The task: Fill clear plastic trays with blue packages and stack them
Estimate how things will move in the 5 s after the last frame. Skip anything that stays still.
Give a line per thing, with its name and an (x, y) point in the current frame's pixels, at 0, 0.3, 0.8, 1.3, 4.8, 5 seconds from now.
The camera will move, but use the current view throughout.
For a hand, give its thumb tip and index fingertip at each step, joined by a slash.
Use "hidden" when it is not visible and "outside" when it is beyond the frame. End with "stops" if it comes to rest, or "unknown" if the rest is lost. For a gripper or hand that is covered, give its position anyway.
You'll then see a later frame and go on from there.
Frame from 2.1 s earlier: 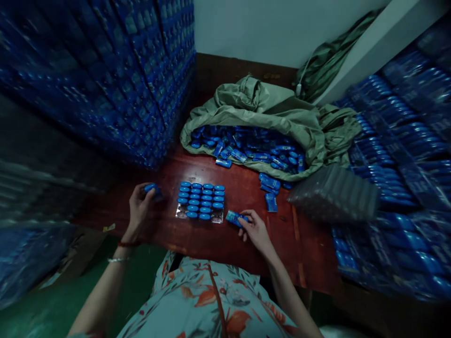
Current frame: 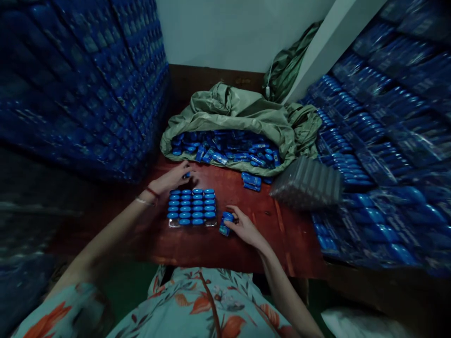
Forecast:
blue package: (161, 197) (145, 208) (156, 227) (168, 229) hidden hidden
blue package: (226, 223) (222, 223) (209, 222) (208, 224) hidden hidden
right hand: (225, 221)/(224, 210) (224, 225)/(224, 220) (219, 226)/(207, 226) (213, 226)/(206, 223) unknown

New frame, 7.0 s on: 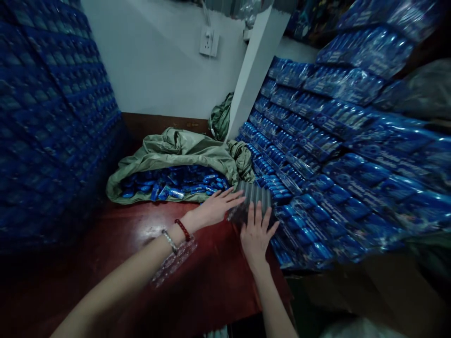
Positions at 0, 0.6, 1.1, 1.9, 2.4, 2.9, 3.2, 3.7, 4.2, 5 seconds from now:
clear plastic tray: (173, 263) (173, 263) (140, 230) (59, 262) stops
clear plastic tray: hidden (231, 246) (155, 269) (81, 283) (119, 279) (121, 276) (124, 284) (114, 301) stops
left hand: (220, 207)/(243, 198) (207, 203)/(224, 189) (139, 240)/(146, 228) (124, 277)/(128, 253) (107, 282)/(93, 272) (106, 289)/(99, 303) (113, 294)/(108, 295) (132, 258)/(131, 242) (134, 262)/(130, 251) (147, 248)/(148, 233)
right hand: (244, 219)/(252, 202) (250, 244)/(250, 233) (184, 255)/(183, 241) (184, 228)/(186, 216) (183, 163)/(185, 162) (177, 170)/(180, 168) (168, 180)/(174, 178) (160, 211)/(160, 204) (163, 228)/(159, 224) (160, 248)/(161, 240)

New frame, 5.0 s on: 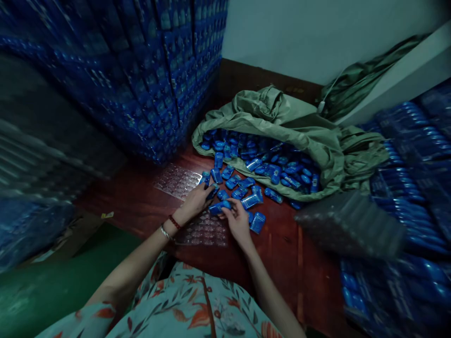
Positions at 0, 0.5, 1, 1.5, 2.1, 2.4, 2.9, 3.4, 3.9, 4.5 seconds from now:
blue package: (220, 207) (210, 207) stops
blue package: (211, 192) (196, 206) hidden hidden (199, 202) stops
blue package: hidden hidden hidden (223, 196) (240, 212) (217, 219) (209, 217) (204, 215) (211, 210) (211, 210)
blue package: (205, 178) (205, 178) (205, 178) (205, 178) (209, 175) (203, 174) (175, 209) (196, 209) (195, 207) (199, 208)
left hand: (211, 198)/(215, 187) (186, 211)/(197, 201) (193, 211)/(201, 210) (201, 201)/(208, 196) (205, 181)/(215, 173) (197, 178)/(200, 171) (169, 213)/(171, 206) (187, 217)/(200, 210) (194, 218)/(204, 211) (215, 179)/(218, 171)
right hand: (226, 206)/(227, 199) (220, 212)/(213, 208) (218, 215)/(206, 210) (226, 203)/(222, 197) (237, 210)/(238, 202) (218, 223)/(216, 219) (214, 224)/(208, 216) (213, 221)/(205, 213) (224, 211)/(217, 201) (236, 188)/(232, 180)

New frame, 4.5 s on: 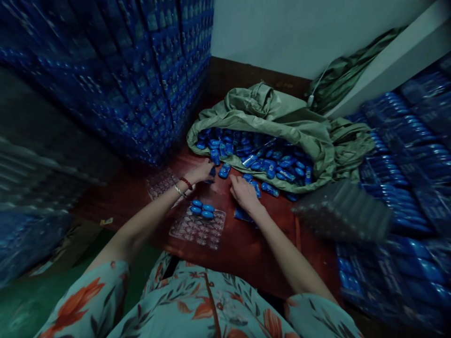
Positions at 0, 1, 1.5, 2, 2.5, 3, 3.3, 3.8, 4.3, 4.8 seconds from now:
blue package: (233, 183) (205, 215) (213, 212) stops
blue package: (211, 173) (196, 216) (198, 214) (201, 210) stops
blue package: hidden hidden (239, 194) (244, 200) (209, 220) (209, 222) (214, 220) stops
blue package: (225, 171) (225, 171) (225, 171) (224, 173) (176, 217) (195, 221) (203, 219) stops
blue package: hidden hidden hidden hidden (244, 215) (244, 215) (244, 215) (241, 210) (212, 227) (210, 226)
blue package: hidden hidden hidden (241, 179) (241, 179) (241, 179) (241, 179) (244, 177) (226, 174) (181, 222)
left hand: (213, 178)/(215, 170) (191, 226)/(204, 218) (211, 189)/(217, 184) (219, 176)/(227, 169) (171, 222)/(170, 215) (191, 228)/(200, 225) (198, 230)/(207, 225) (242, 181)/(245, 174) (225, 176)/(227, 173) (177, 225)/(176, 217)
right hand: (233, 185)/(229, 177) (205, 223)/(200, 220) (239, 200)/(236, 188) (245, 198)/(241, 192) (218, 228)/(206, 222) (216, 227)/(204, 220) (218, 227)/(209, 219) (248, 217)/(244, 206) (224, 234)/(212, 228) (219, 230)/(209, 229)

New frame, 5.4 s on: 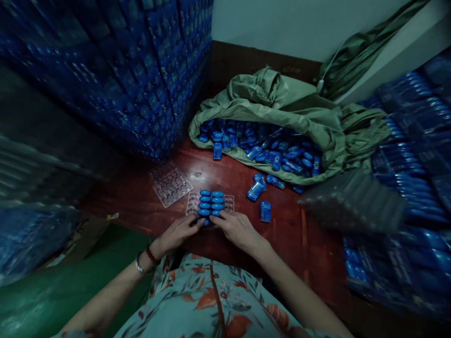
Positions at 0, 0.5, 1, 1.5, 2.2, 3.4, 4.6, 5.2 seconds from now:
clear plastic tray: (210, 210) (210, 210) (220, 202) stops
blue package: (214, 219) (226, 209) stops
blue package: (203, 221) (208, 212) (214, 206) stops
blue package: (255, 191) (255, 191) (260, 185) (264, 199) (228, 216) (218, 213) (221, 208) (228, 214)
blue package: (218, 151) (218, 151) (218, 151) (218, 151) (192, 186) (199, 211) (210, 204) (220, 213)
left hand: (197, 227)/(207, 221) (199, 217)/(211, 214) (199, 210)/(215, 204) (213, 161)/(213, 155) (190, 182)/(186, 177) (195, 207)/(196, 200) (202, 212)/(210, 210) (216, 218)/(224, 217)
right hand: (218, 223)/(208, 219) (235, 209)/(228, 199) (258, 196)/(253, 186) (267, 204)/(270, 195) (233, 223)/(221, 218) (226, 216)/(220, 208) (227, 213)/(218, 206) (232, 217)/(226, 215)

